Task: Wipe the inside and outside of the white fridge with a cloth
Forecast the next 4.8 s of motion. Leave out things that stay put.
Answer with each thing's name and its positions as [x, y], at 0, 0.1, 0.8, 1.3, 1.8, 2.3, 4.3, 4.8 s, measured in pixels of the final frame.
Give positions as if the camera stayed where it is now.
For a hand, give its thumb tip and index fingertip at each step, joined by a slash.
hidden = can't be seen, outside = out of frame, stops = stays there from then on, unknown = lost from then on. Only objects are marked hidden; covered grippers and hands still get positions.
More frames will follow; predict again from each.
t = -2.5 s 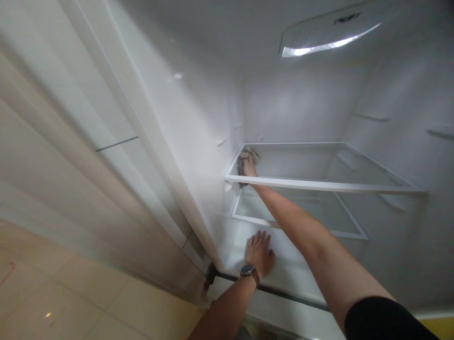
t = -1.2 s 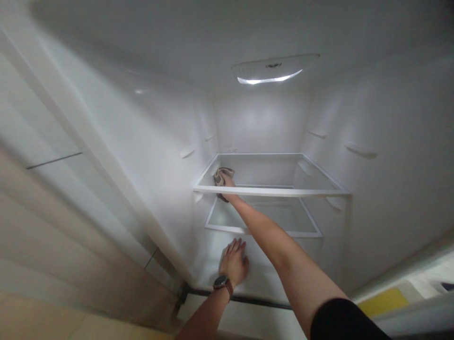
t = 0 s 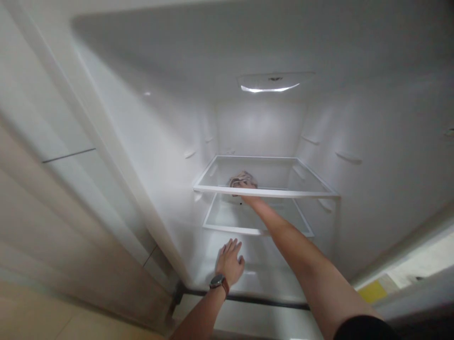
brown patterned cloth: [243, 182] [249, 182] [284, 180] [229, 175] [282, 177] [230, 170] hidden [245, 204]

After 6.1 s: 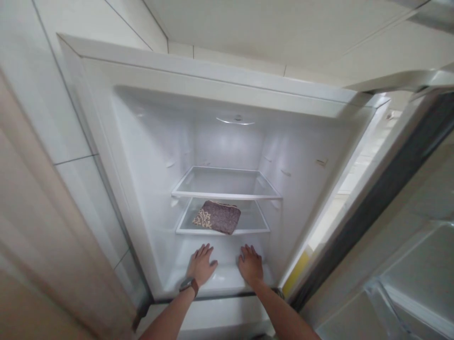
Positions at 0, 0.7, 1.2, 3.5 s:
brown patterned cloth: [218, 217] [215, 217] [202, 225] [262, 213]
left hand: [214, 263]/[214, 249] [225, 234]/[230, 225] [187, 240]/[186, 235] [265, 204]/[268, 202]

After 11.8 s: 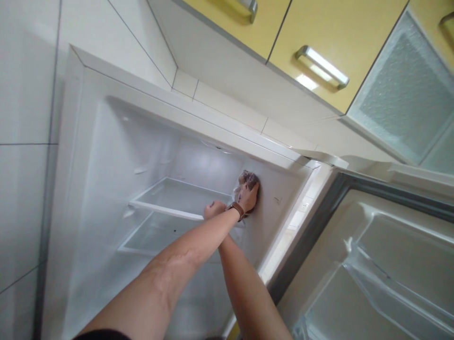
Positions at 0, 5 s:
brown patterned cloth: [248, 190] [237, 197]
left hand: [262, 183]/[259, 178] [193, 218]/[191, 205]
right hand: [238, 189]/[241, 188] [220, 201]/[221, 196]

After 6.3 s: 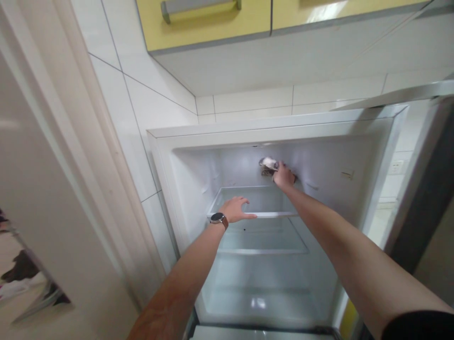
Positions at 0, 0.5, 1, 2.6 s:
brown patterned cloth: [274, 169] [256, 160] [260, 164] hidden
right hand: [279, 171]/[279, 166] [249, 165]/[248, 157] [261, 167]/[256, 164] unknown

